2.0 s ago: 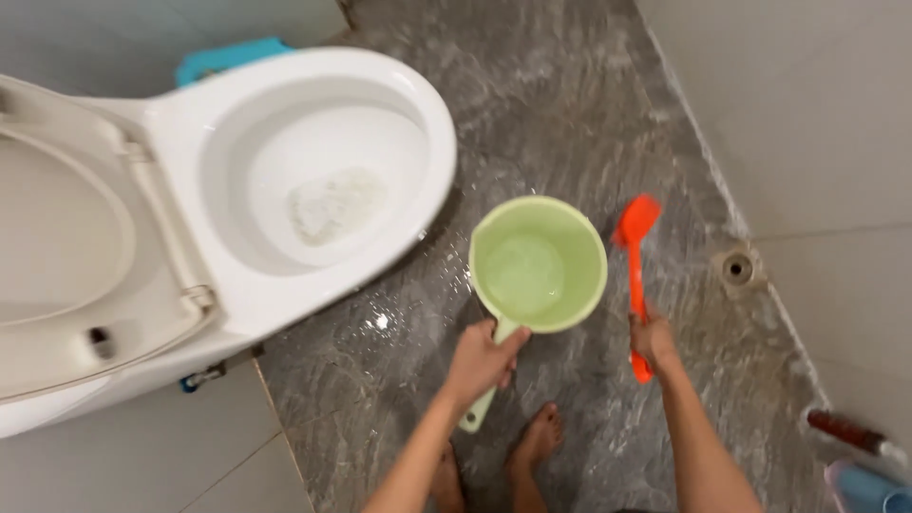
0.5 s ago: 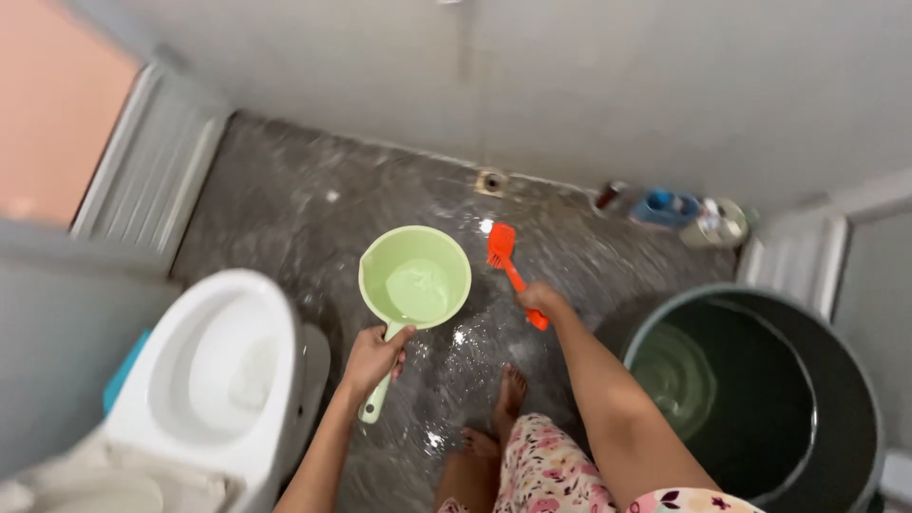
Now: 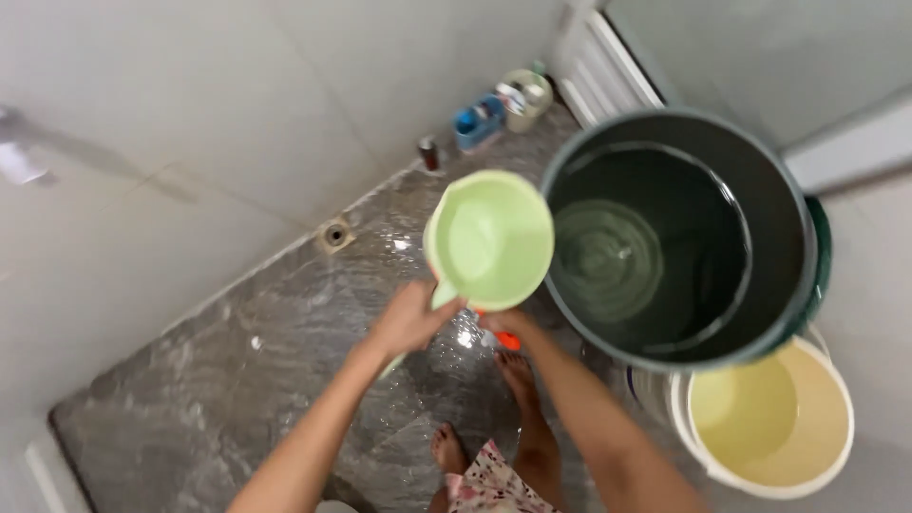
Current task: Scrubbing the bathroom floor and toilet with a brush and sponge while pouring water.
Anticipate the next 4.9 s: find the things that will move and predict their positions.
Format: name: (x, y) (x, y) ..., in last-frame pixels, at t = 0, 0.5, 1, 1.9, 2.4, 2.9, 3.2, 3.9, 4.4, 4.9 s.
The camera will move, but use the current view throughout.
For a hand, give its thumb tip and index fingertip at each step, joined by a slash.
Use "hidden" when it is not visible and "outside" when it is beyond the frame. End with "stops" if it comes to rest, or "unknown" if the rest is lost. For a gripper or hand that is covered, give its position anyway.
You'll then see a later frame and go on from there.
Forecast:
light green plastic water dipper: (487, 245) (601, 180) (609, 222) (271, 348) outside outside outside outside outside outside
orange toilet brush: (484, 319) (469, 286) (473, 288) (286, 285) outside outside outside outside outside outside
left hand: (462, 301)/(448, 309) (589, 227)/(590, 223) (600, 251)/(592, 254) (309, 445)/(316, 445) outside outside outside outside outside outside
right hand: (479, 333)/(485, 324) (499, 330)/(500, 322) (489, 339)/(496, 337) (380, 315)/(382, 313) (158, 492)/(178, 493) outside outside outside outside (310, 495)/(309, 497)

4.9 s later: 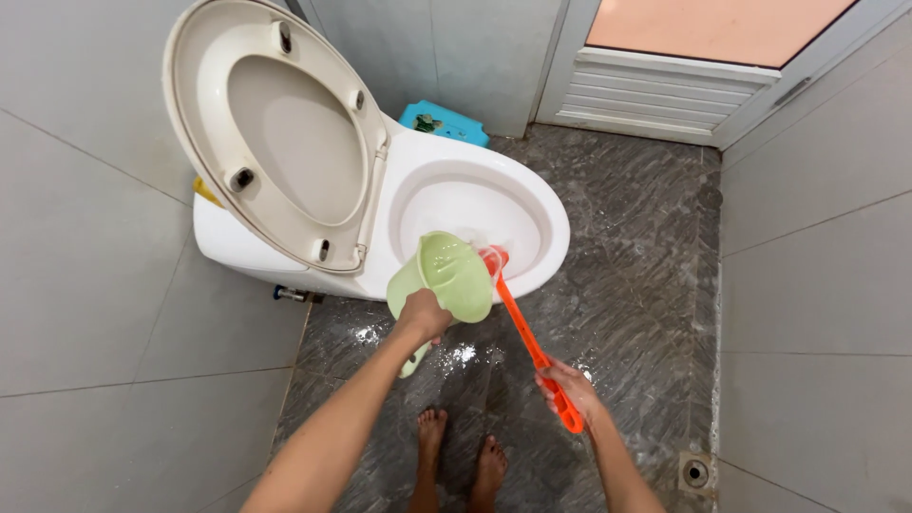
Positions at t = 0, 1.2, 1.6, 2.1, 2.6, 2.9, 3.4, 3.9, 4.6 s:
light green plastic water dipper: (442, 281) (427, 277) (370, 332) (353, 333) (385, 293) (411, 277) (469, 273) (481, 245) (475, 202)
orange toilet brush: (523, 331) (551, 263) (500, 282) (449, 262) (528, 237) (534, 291) (525, 276) (534, 302) (546, 321)
left hand: (444, 314)/(440, 321) (419, 317)/(413, 329) (361, 386)/(353, 405) (347, 386)/(341, 403) (380, 343)/(372, 362) (410, 323)/(397, 328) (456, 323)/(451, 328) (479, 290)/(479, 291) (478, 258)/(482, 248)
right hand: (544, 370)/(537, 353) (566, 296)/(570, 287) (538, 291)/(535, 283) (462, 284)/(466, 272) (540, 280)/(544, 260) (546, 316)/(549, 318) (519, 287)/(513, 297) (533, 313)/(528, 306) (559, 358)/(556, 335)

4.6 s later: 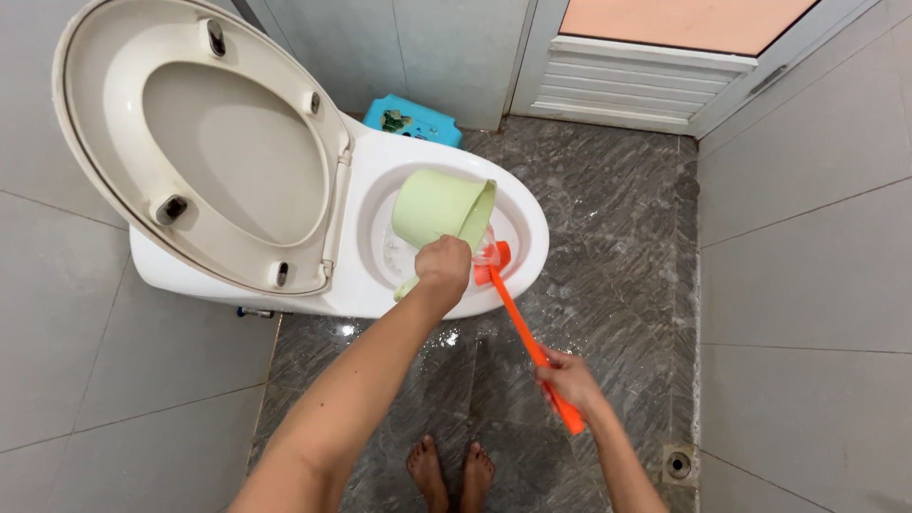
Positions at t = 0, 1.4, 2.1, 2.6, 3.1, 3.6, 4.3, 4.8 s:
light green plastic water dipper: (443, 212) (377, 138) (379, 80) (365, 78) (399, 96) (390, 168) hidden hidden
orange toilet brush: (523, 332) (519, 260) (532, 231) (542, 189) (551, 104) (408, 21) (332, 81) (318, 100)
left hand: (449, 272)/(454, 261) (381, 224)/(371, 214) (385, 167)/(378, 157) (391, 142)/(387, 148) (442, 143)/(447, 164) (460, 194)/(475, 210) unknown
right hand: (538, 371)/(534, 346) (538, 294)/(539, 286) (579, 243)/(571, 227) (608, 189)/(575, 175) (601, 99)/(581, 107) (445, 14)/(439, 12) (333, 70)/(326, 64) (314, 85)/(307, 80)

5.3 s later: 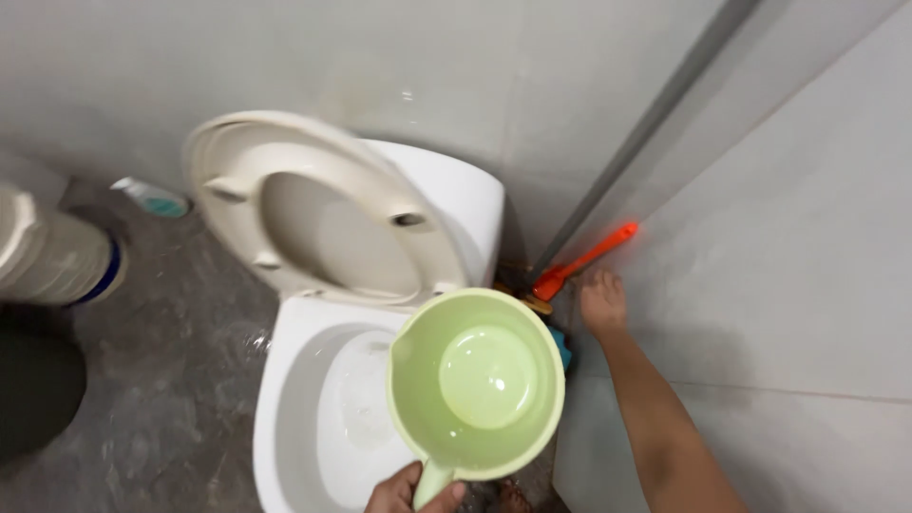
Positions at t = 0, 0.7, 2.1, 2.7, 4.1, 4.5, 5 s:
light green plastic water dipper: (475, 386) outside outside outside outside outside outside
left hand: (456, 484)/(453, 465) outside outside outside outside outside outside
right hand: (584, 287)/(586, 277) (182, 476)/(197, 447) outside outside outside outside outside

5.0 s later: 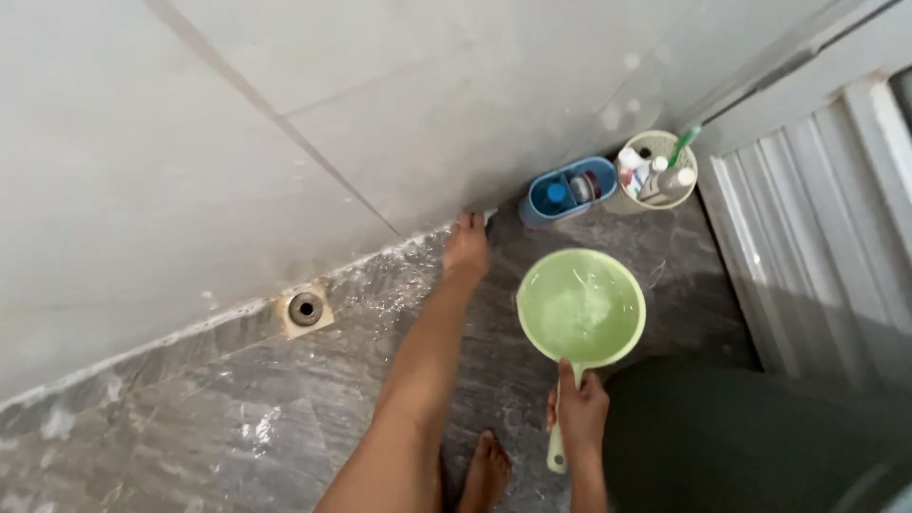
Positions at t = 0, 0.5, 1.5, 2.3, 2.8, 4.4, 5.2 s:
light green plastic water dipper: (580, 312) (572, 297) (575, 290) outside outside hidden hidden
brown pump bottle: (479, 219) (504, 231) hidden (523, 401) outside hidden hidden
left hand: (478, 243)/(477, 213) (494, 266)/(503, 240) (480, 255)/(485, 237) (499, 411)/(518, 393) outside unknown
right hand: (562, 362)/(559, 382) (555, 349)/(557, 372) (548, 356)/(565, 370) outside outside unknown

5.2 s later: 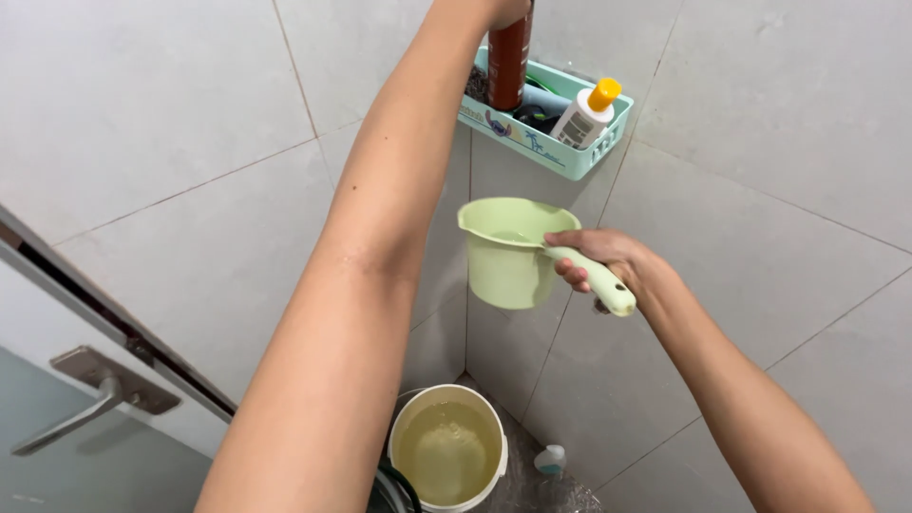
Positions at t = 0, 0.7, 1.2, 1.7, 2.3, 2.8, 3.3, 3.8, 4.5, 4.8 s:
light green plastic water dipper: (517, 251) (506, 244) (515, 254) (546, 317) outside outside outside outside outside outside
brown pump bottle: (507, 57) (508, 79) hidden hidden hidden hidden hidden hidden hidden hidden
right hand: (546, 239)/(551, 252) (528, 232)/(529, 245) (537, 246)/(535, 260) (562, 330)/(560, 340) outside outside outside outside outside outside

